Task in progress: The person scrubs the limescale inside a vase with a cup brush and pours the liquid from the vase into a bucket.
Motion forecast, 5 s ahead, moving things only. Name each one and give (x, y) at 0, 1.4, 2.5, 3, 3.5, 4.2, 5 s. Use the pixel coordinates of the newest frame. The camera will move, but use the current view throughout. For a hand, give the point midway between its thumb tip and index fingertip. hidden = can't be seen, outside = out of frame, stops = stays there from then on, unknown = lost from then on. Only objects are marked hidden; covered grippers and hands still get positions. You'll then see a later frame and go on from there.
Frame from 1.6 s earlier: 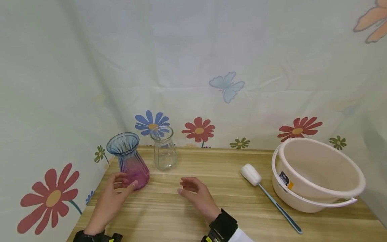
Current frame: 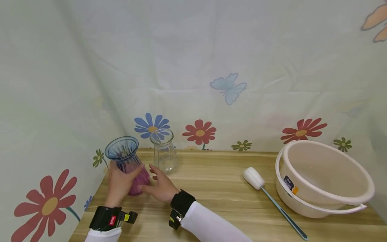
blue and purple glass vase: (129, 166) (145, 173) (205, 185) (219, 196) (223, 205) (225, 209) (227, 209)
left hand: (136, 157) (156, 164) (216, 175) (230, 187) (234, 196) (235, 200) (236, 206)
right hand: (148, 173) (152, 177) (203, 186) (215, 198) (215, 219) (216, 217) (219, 217)

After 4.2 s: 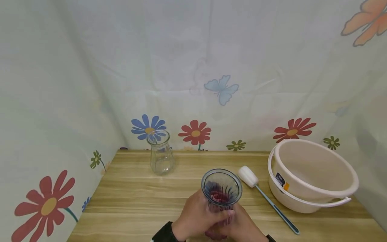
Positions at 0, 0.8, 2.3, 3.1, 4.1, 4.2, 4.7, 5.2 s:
white sponge cup brush with blue handle: (265, 196) (265, 196) (265, 196) (263, 198) (262, 196) (263, 194) (260, 189) (258, 186)
right hand: (211, 213) (214, 213) (260, 196) (265, 201) (270, 200) (271, 198) (272, 195) (274, 189)

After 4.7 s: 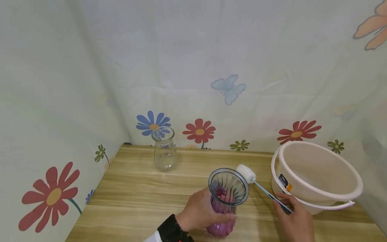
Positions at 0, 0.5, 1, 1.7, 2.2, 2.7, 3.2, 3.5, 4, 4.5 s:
white sponge cup brush with blue handle: (263, 189) (262, 185) (266, 189) (277, 188) (288, 191) (298, 188) (303, 174) (294, 176) (267, 182) (256, 183)
right hand: (275, 195) (277, 189) (286, 187) (298, 177) (306, 169) (356, 184) (380, 181) (371, 186) (325, 176) (300, 169)

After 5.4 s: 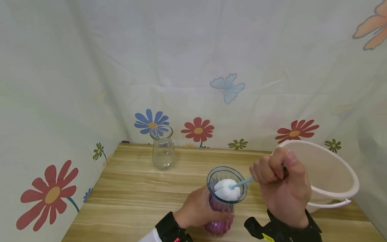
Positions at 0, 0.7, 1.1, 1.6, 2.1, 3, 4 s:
white sponge cup brush with blue handle: (247, 182) (243, 181) (237, 182) (231, 187) (229, 190) (224, 193) (229, 190)
right hand: (284, 164) (275, 159) (259, 159) (242, 164) (231, 166) (219, 174) (242, 165)

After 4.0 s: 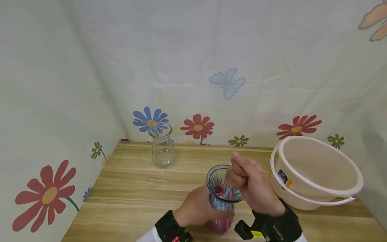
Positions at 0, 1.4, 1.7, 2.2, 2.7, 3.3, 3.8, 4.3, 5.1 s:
white sponge cup brush with blue handle: (229, 190) (230, 185) (225, 187) (222, 192) (223, 190) (226, 186) (228, 185) (241, 185) (229, 188)
right hand: (243, 164) (246, 159) (234, 161) (219, 170) (224, 165) (235, 165) (243, 166) (269, 172) (233, 170)

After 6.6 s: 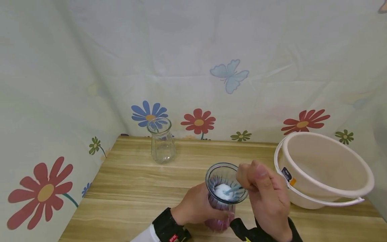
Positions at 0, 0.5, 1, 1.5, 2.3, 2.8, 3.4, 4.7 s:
white sponge cup brush with blue handle: (238, 188) (238, 188) (229, 189) (227, 192) (233, 191) (235, 191) (227, 192) (234, 190)
right hand: (257, 175) (257, 176) (231, 171) (223, 172) (238, 171) (245, 172) (223, 173) (248, 170)

